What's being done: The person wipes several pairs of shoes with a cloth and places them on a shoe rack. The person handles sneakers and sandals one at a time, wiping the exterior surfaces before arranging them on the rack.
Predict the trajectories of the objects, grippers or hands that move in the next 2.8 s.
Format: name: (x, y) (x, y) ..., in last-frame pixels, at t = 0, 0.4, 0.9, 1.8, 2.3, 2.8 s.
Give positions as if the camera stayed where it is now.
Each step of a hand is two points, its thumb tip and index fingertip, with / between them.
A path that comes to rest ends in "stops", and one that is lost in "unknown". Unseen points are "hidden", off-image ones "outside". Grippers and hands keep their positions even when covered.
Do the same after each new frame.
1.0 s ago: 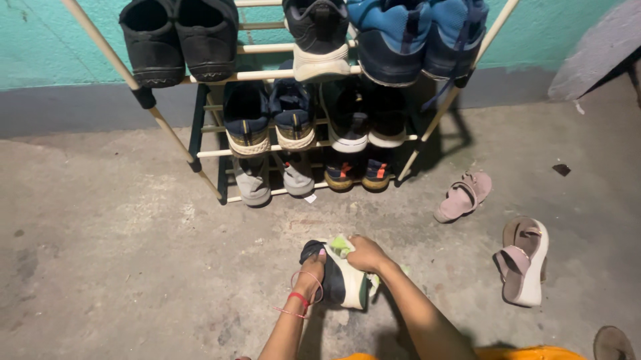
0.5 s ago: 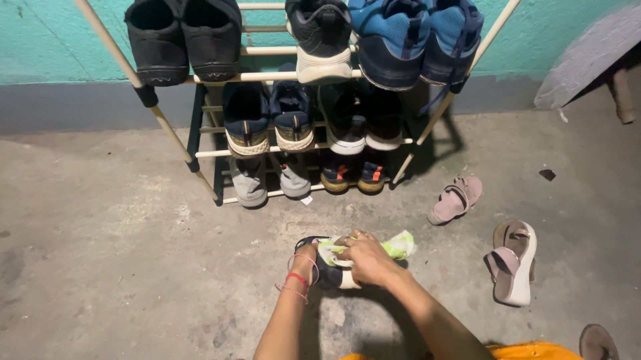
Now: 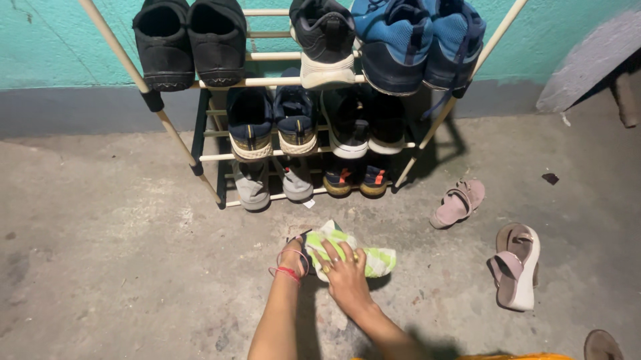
black sneaker with white sole: (311, 255) (316, 240) (308, 245) (310, 249) stops
green and white cloth: (345, 249) (364, 244) (331, 238) (342, 256) (339, 265) (352, 268)
left hand: (302, 235)/(312, 235) (291, 233)/(299, 231) (293, 234)/(314, 230) (285, 238)/(288, 239) (278, 241)/(284, 242) (273, 242)/(279, 243)
right hand: (334, 274)/(315, 251) (364, 269)/(353, 248) (339, 267)/(320, 239) (348, 274)/(342, 259) (339, 289)/(338, 257) (344, 290)/(347, 259)

